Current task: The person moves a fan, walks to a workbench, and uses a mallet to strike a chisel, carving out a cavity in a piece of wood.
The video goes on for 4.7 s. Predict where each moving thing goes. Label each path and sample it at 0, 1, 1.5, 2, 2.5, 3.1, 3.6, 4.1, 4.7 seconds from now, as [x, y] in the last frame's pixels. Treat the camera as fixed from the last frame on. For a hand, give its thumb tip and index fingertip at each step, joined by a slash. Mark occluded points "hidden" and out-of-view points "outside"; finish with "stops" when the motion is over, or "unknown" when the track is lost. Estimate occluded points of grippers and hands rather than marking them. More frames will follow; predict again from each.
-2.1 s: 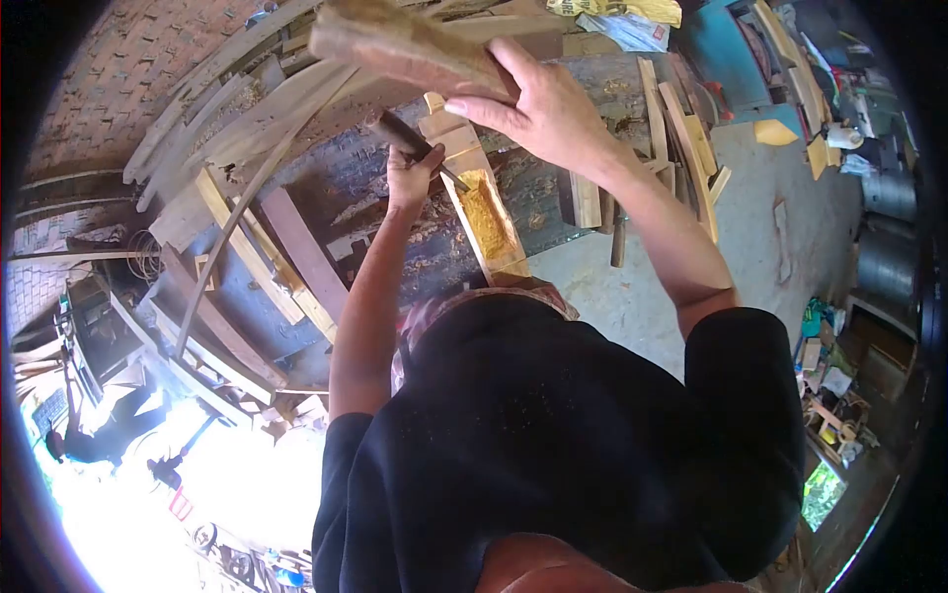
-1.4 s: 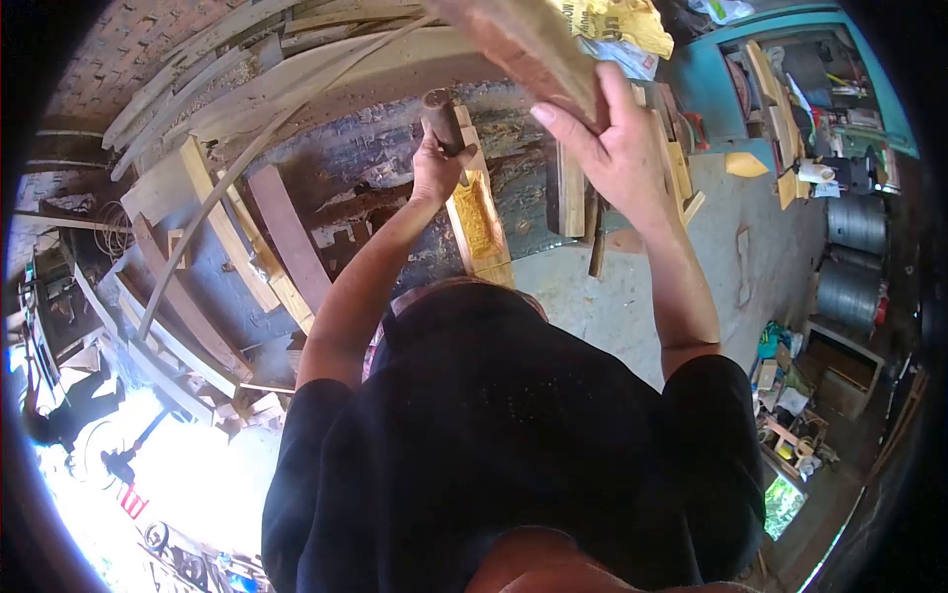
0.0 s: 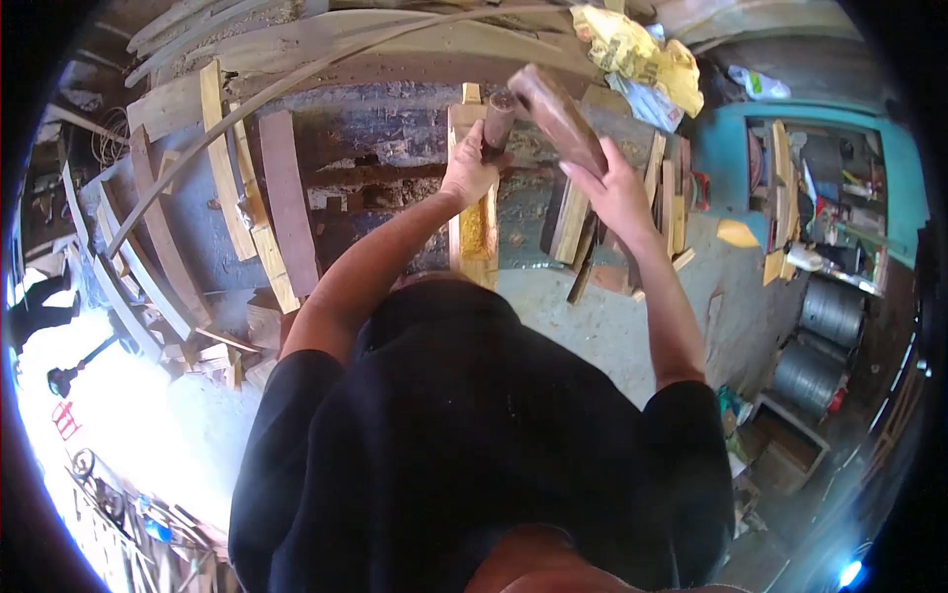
wooden club mallet: [569, 130] [633, 94] [644, 81] [597, 106] [596, 102] [599, 97] [643, 73] [580, 115] [598, 129]
wooden-handled chisel: [493, 136] [499, 125] [497, 128] [516, 140] [486, 129] [510, 141] [493, 134] [516, 146] [491, 138]
left hand: [510, 156]/[497, 133] [513, 150]/[500, 120] [514, 152]/[502, 119] [527, 155]/[522, 129] [501, 148]/[488, 115] [523, 161]/[515, 127] [509, 156]/[500, 122] [526, 167]/[521, 137] [507, 160]/[501, 137]
right hand: [565, 166]/[597, 149] [612, 143]/[652, 127] [619, 132]/[653, 117] [596, 149]/[622, 136] [591, 148]/[617, 137] [598, 147]/[633, 132] [614, 117]/[648, 116] [594, 171]/[629, 155] [591, 163]/[617, 157]

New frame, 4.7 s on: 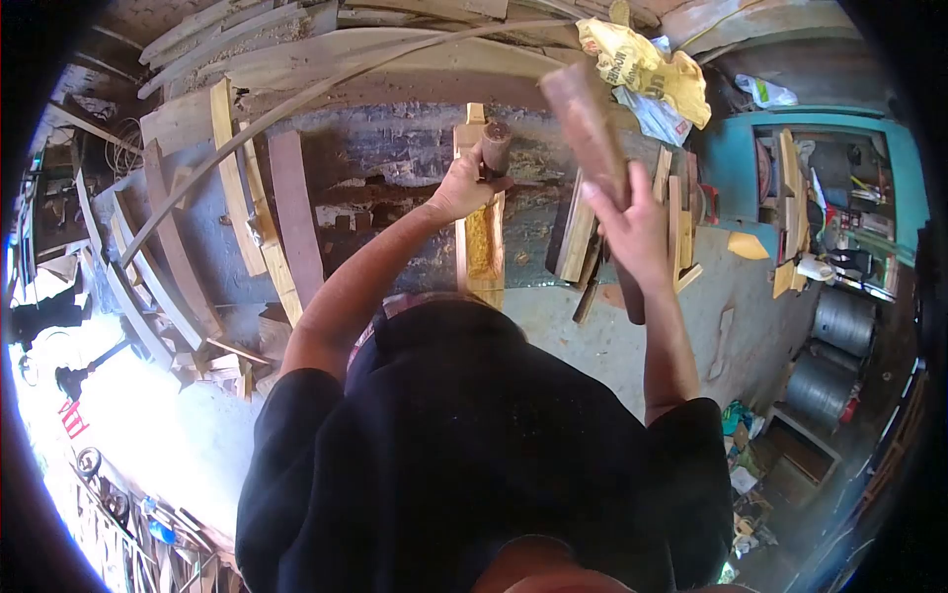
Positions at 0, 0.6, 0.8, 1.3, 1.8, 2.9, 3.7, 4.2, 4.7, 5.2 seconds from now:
wooden club mallet: [594, 151] [602, 135] [568, 117] [611, 117] [611, 123] [570, 161] [687, 205] [636, 248] [641, 239] [625, 181]
wooden-handled chisel: [492, 160] [480, 150] [501, 153] [487, 145] [492, 158] [506, 179] [539, 223] [552, 225] [498, 166] [502, 174]
left hand: [508, 182]/[502, 159] [499, 173]/[492, 151] [513, 171]/[502, 148] [507, 167]/[496, 143] [507, 181]/[503, 143] [518, 197]/[522, 173] [547, 236]/[548, 212] [549, 231]/[553, 211] [527, 184]/[515, 175] [518, 185]/[499, 157]
right hand: [586, 186]/[614, 178] [588, 179]/[613, 169] [574, 169]/[600, 150] [601, 168]/[625, 152] [595, 182]/[622, 166] [568, 213]/[588, 201] [653, 249]/[672, 226] [620, 279]/[632, 265] [614, 267]/[632, 249] [588, 222]/[614, 196]

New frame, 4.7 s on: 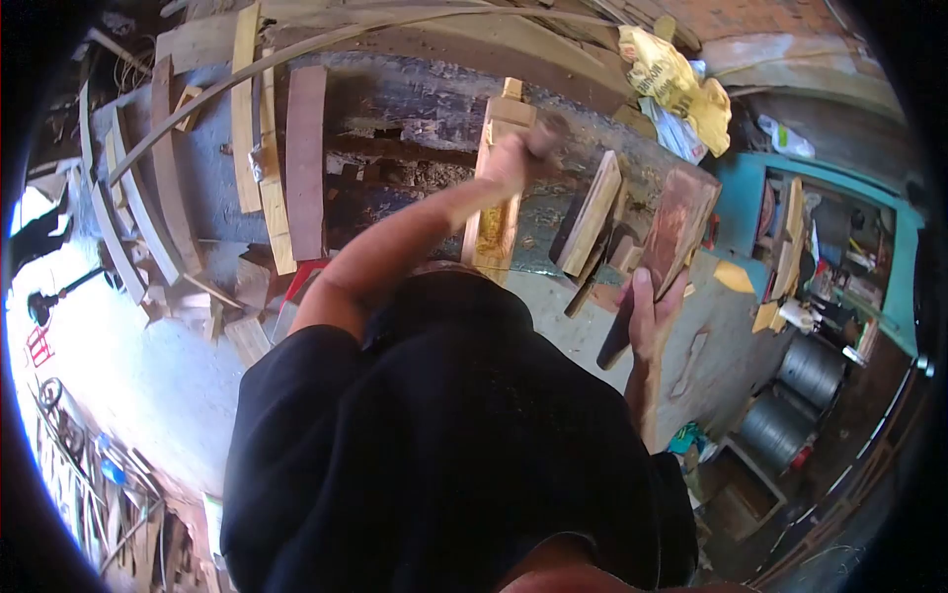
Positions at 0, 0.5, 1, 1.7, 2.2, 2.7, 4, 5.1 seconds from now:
wooden club mallet: [668, 249] [676, 191] [737, 169] [618, 127] [635, 126] [602, 121] [692, 124] [685, 102]
wooden-handled chisel: [533, 145] [538, 154] [543, 139] [515, 102] [510, 111] [526, 120] [556, 127] [547, 111]
left hand: [559, 170]/[547, 157] [552, 169]/[539, 136] [554, 166]/[550, 127] [541, 132]/[528, 108] [533, 134]/[524, 119] [542, 147]/[534, 119] [570, 156]/[563, 135] [559, 142]/[545, 119]
right hand: [639, 270]/[656, 257] [632, 221]/[660, 202] [677, 212]/[708, 193] [607, 164]/[637, 157] [619, 154]/[640, 156] [604, 152]/[639, 142] [649, 143]/[666, 142] [648, 124]/[660, 129]

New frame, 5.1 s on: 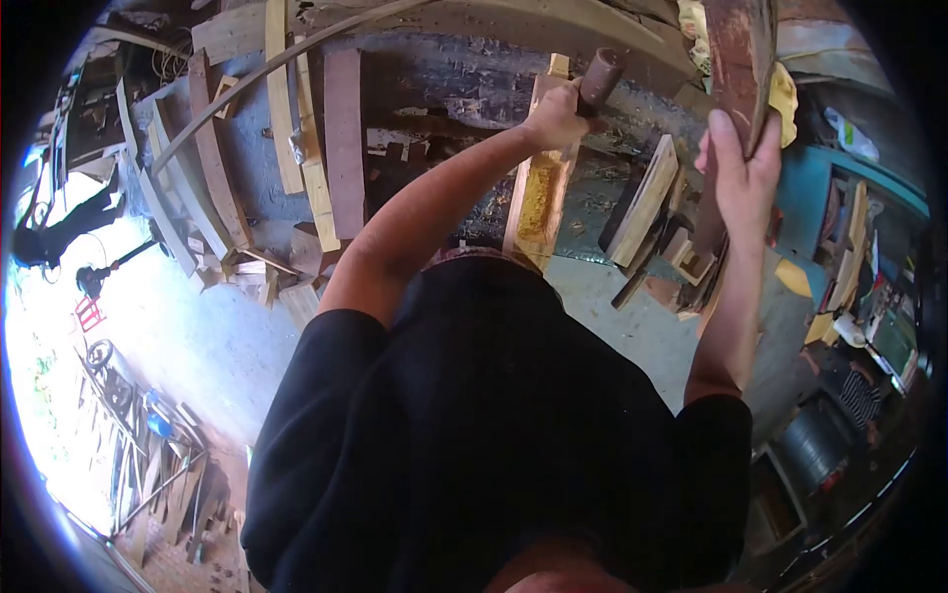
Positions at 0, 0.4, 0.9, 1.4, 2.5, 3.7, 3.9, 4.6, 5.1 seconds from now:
wooden club mallet: [738, 89] [675, 144] [718, 102] [725, 102] [688, 75] [671, 103] [703, 93] [765, 116] [689, 111]
wooden-handled chisel: [591, 92] [571, 110] [573, 126] [572, 130] [577, 106] [587, 122] [587, 122] [568, 131] [574, 127]
left hand: [604, 127]/[589, 101] [591, 140]/[581, 119] [592, 148]/[590, 134] [595, 156]/[592, 137] [592, 127]/[583, 109] [597, 146]/[597, 127] [596, 151]/[596, 134] [586, 156]/[584, 136] [591, 150]/[587, 136]
right hand: [694, 114]/[710, 119] [667, 162]/[680, 157] [721, 171]/[746, 130] [728, 154]/[747, 131] [677, 132]/[698, 109] [671, 161]/[693, 134] [692, 156]/[713, 132] [745, 183]/[781, 137] [693, 188]/[710, 146]

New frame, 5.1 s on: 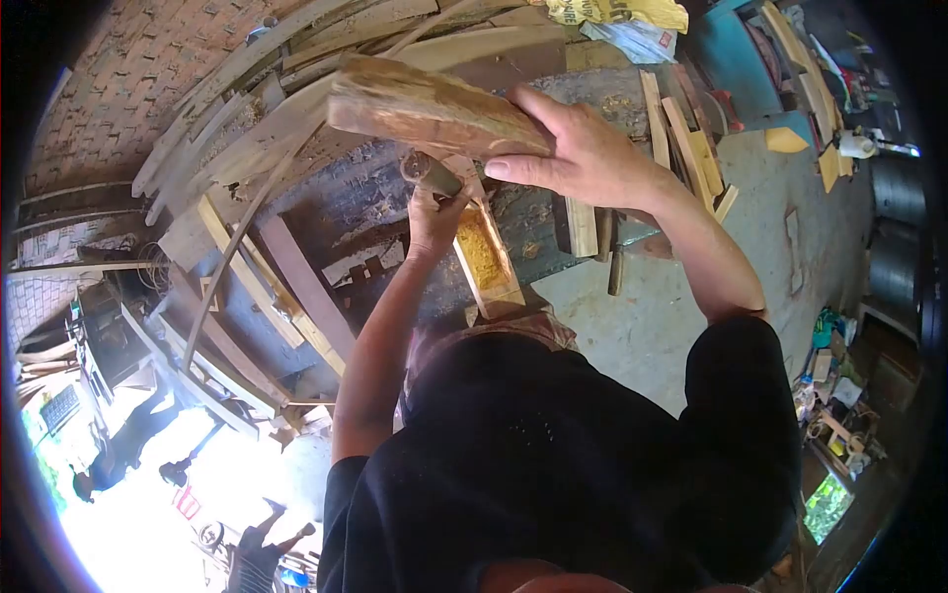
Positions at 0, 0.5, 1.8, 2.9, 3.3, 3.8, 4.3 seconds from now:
wooden club mallet: [449, 119] [462, 151] [461, 131] [482, 98] [458, 151] [411, 98] [447, 84]
wooden-handled chisel: [441, 181] [423, 185] [427, 176] [421, 169] [438, 186] [435, 182] [444, 179]
left hand: [468, 188]/[457, 180] [456, 191]/[444, 178] [457, 180]/[442, 166] [447, 179]/[434, 166] [456, 187]/[439, 167] [459, 190]/[447, 180] [467, 191]/[453, 174]
right hand: [495, 179]/[507, 121] [492, 189]/[503, 144] [492, 168]/[505, 126] [502, 139]/[519, 107] [487, 187]/[499, 139] [456, 173]/[470, 88] [473, 164]/[499, 115]

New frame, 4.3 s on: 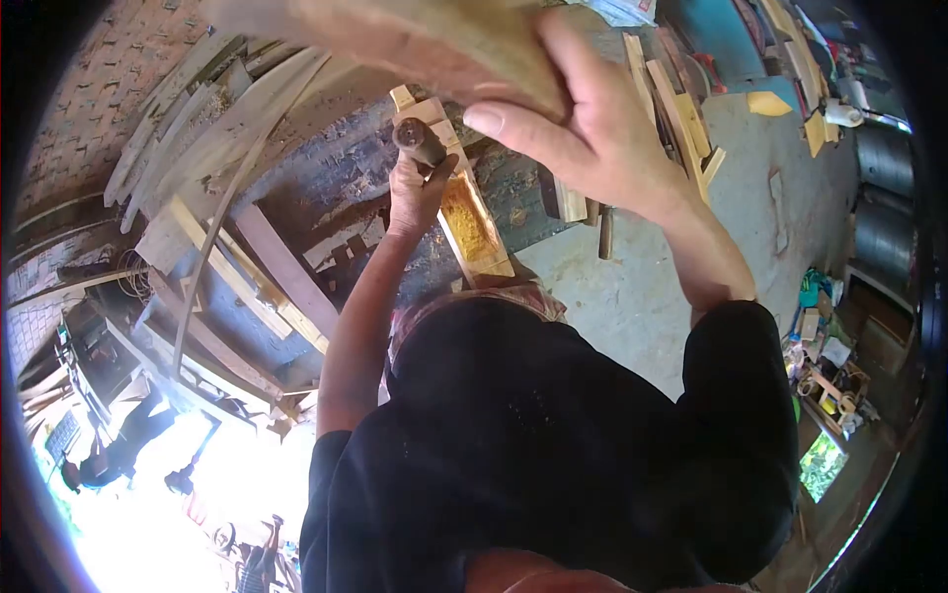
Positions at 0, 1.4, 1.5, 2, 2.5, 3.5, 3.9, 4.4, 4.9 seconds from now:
wooden club mallet: [437, 44] [477, 82] [521, 63] [443, 90] [476, 23] [514, 132] [546, 243] [548, 277] [539, 287]
wooden-handled chisel: [427, 150] [402, 146] [410, 145] [401, 148] [406, 135] [389, 155] [408, 186] [423, 258] [474, 296]
left hand: [452, 160]/[436, 144] [435, 151]/[417, 135] [441, 153]/[423, 136] [433, 150]/[413, 134] [436, 139]/[412, 123] [416, 152]/[403, 148] [437, 187]/[424, 180] [458, 248]/[443, 234] [499, 295]/[491, 279]
right hand: [470, 131]/[497, 76] [504, 136]/[526, 101] [514, 132]/[534, 79] [476, 150]/[501, 100] [482, 106]/[511, 56] [521, 175]/[544, 151] [549, 268]/[566, 249] [543, 305]/[554, 284] [530, 316]/[542, 309]

